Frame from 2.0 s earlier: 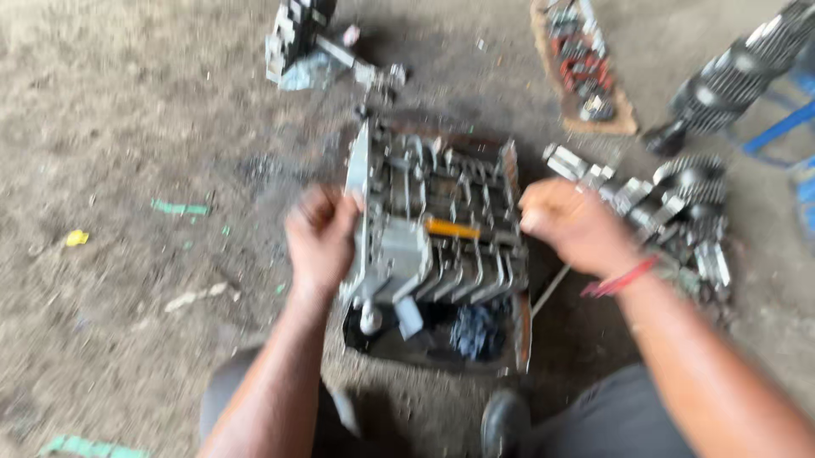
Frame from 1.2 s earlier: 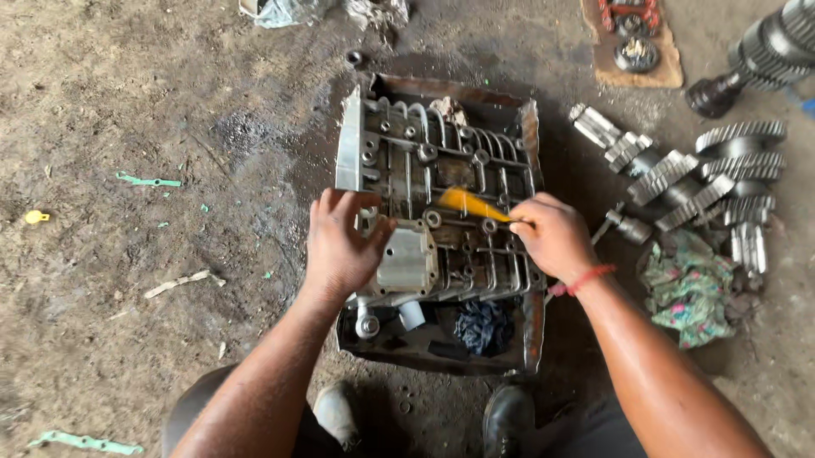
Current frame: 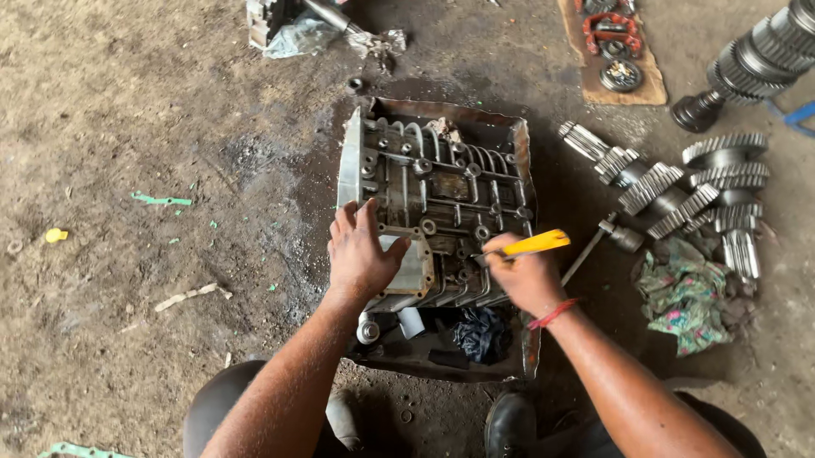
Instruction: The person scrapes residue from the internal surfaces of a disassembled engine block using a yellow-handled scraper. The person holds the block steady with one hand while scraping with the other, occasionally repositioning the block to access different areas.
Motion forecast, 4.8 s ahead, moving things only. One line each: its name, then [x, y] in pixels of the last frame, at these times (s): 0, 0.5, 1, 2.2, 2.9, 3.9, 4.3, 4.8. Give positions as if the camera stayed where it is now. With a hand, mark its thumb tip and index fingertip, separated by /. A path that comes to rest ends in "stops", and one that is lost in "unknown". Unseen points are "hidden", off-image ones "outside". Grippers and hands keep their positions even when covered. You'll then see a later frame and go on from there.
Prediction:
yellow-handled scraper: [522, 247] [510, 240] [493, 217] [489, 243] [472, 253] [492, 277] [495, 261] [488, 255]
right hand: [484, 258]/[481, 254] [481, 255]/[481, 250] [466, 243]/[466, 237] [459, 251]/[465, 249] [455, 255]/[457, 250] [462, 259]/[458, 265] [463, 254]/[459, 261] [457, 254]/[455, 259]

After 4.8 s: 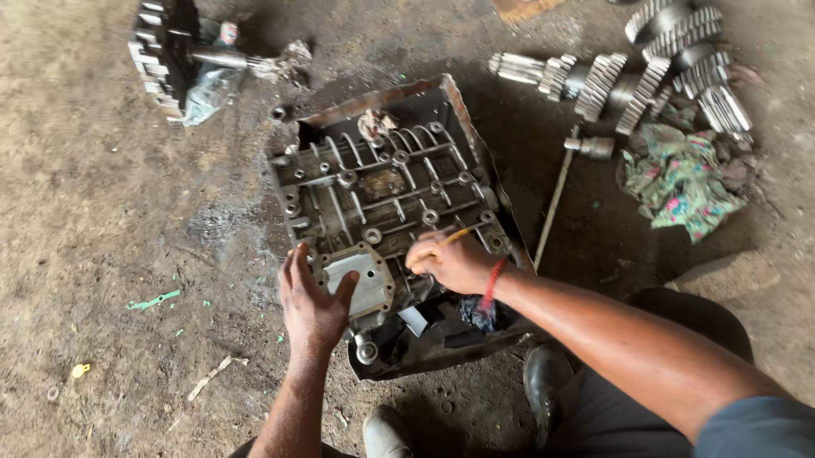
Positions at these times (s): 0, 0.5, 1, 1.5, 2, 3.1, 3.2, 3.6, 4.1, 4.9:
yellow-handled scraper: [446, 242] [441, 244] [437, 233] [435, 241] [446, 287] [423, 222] [415, 219] [411, 238] [422, 225] [402, 227]
right hand: [411, 257]/[411, 262] [413, 253]/[411, 259] [408, 251]/[409, 251] [413, 261]/[411, 268] [418, 284]/[414, 286] [391, 257]/[395, 258] [393, 256]/[394, 253] [397, 261]/[397, 254] [396, 259]/[397, 253] [387, 260]/[387, 255]

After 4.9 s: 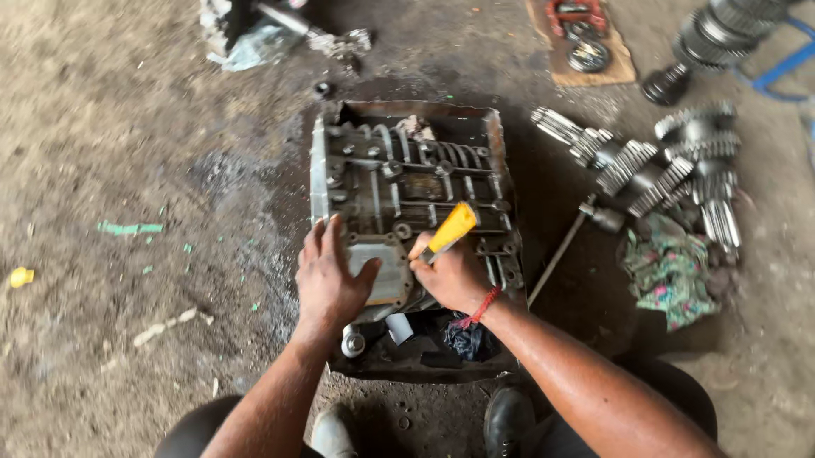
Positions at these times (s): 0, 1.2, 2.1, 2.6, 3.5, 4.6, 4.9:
yellow-handled scraper: [443, 237] [474, 224] [429, 257] [459, 220] [447, 255] [446, 240] [472, 244]
right hand: [418, 263]/[420, 257] [433, 253]/[432, 251] [423, 263]/[424, 265] [434, 252]/[434, 245] [425, 274]/[424, 271] [424, 266]/[420, 265] [441, 278]/[437, 274]

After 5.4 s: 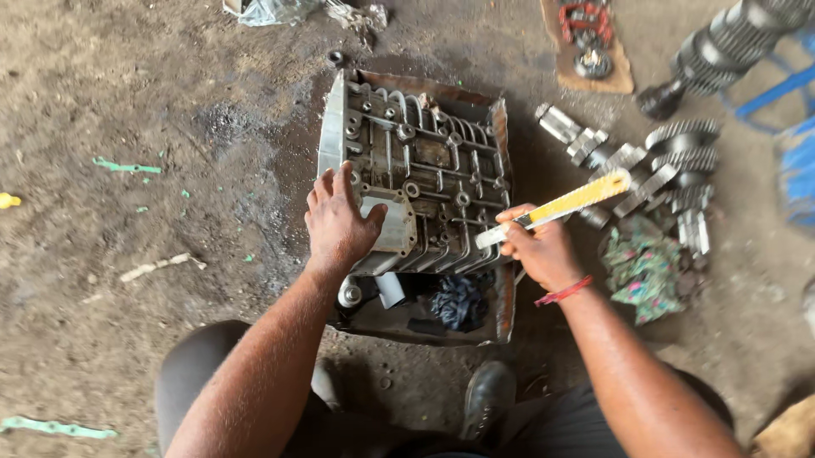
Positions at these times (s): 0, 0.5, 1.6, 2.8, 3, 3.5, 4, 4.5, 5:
yellow-handled scraper: [555, 210] [510, 207] [489, 176] [530, 219] [536, 248] [522, 233] [508, 243] [495, 253] [493, 230]
right hand: [508, 226]/[501, 220] [479, 220]/[481, 211] [473, 212]/[473, 209] [484, 228]/[483, 220] [481, 229]/[479, 223] [483, 230]/[479, 224] [474, 235]/[470, 232] [467, 236]/[463, 233] [471, 231]/[466, 227]

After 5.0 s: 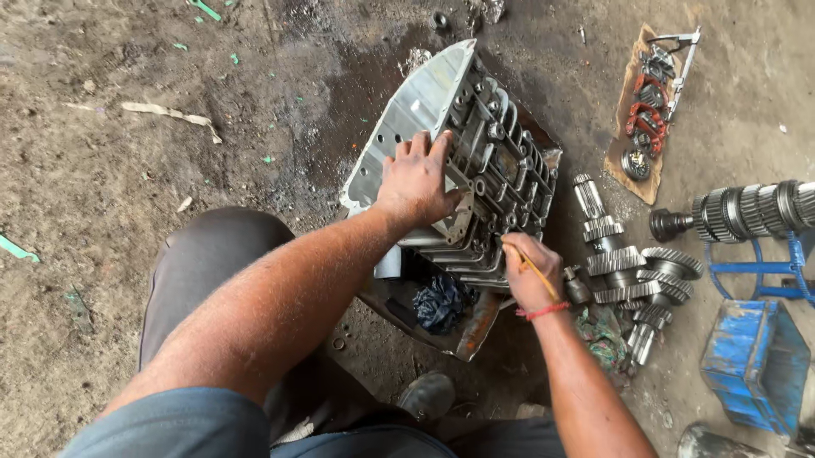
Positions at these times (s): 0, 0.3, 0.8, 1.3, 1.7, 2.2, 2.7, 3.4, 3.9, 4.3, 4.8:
yellow-handled scraper: [530, 266] [533, 267] [566, 268] [533, 248] [533, 254] [498, 248] [534, 228] [510, 241] [484, 239] [524, 221] [516, 217]
right hand: [509, 256]/[506, 250] [507, 252]/[507, 246] [519, 253]/[520, 242] [502, 241]/[502, 236] [504, 249]/[501, 242] [492, 235]/[496, 227] [489, 231]/[486, 223] [488, 229]/[483, 225] [482, 231]/[476, 227] [483, 228]/[482, 220] [481, 225]/[481, 220]

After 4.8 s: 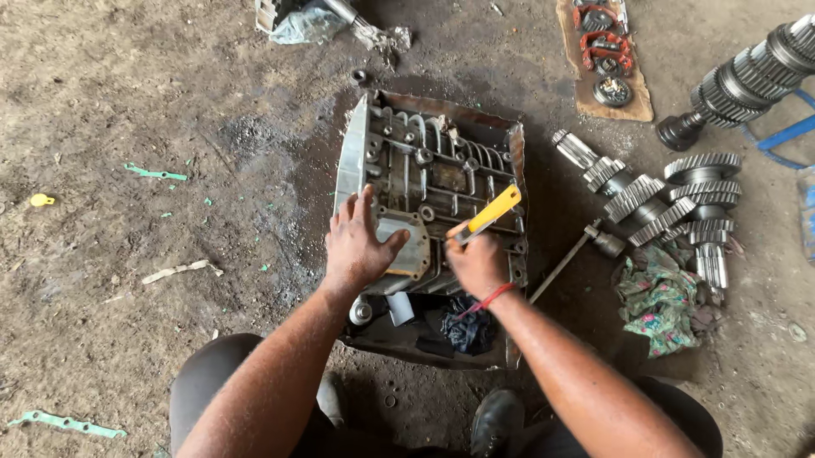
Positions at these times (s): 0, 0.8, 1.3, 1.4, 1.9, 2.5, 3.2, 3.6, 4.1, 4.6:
yellow-handled scraper: [484, 218] [494, 219] [489, 230] [489, 229] [497, 244] [483, 247] [519, 214] [497, 216] [460, 235] [463, 216]
right hand: [454, 242]/[453, 236] [454, 242]/[455, 236] [451, 245]/[449, 240] [452, 244]/[450, 238] [449, 250]/[444, 247] [446, 247]/[444, 246] [471, 232]/[469, 220] [454, 236]/[450, 228] [438, 243]/[439, 236] [441, 242]/[438, 236]

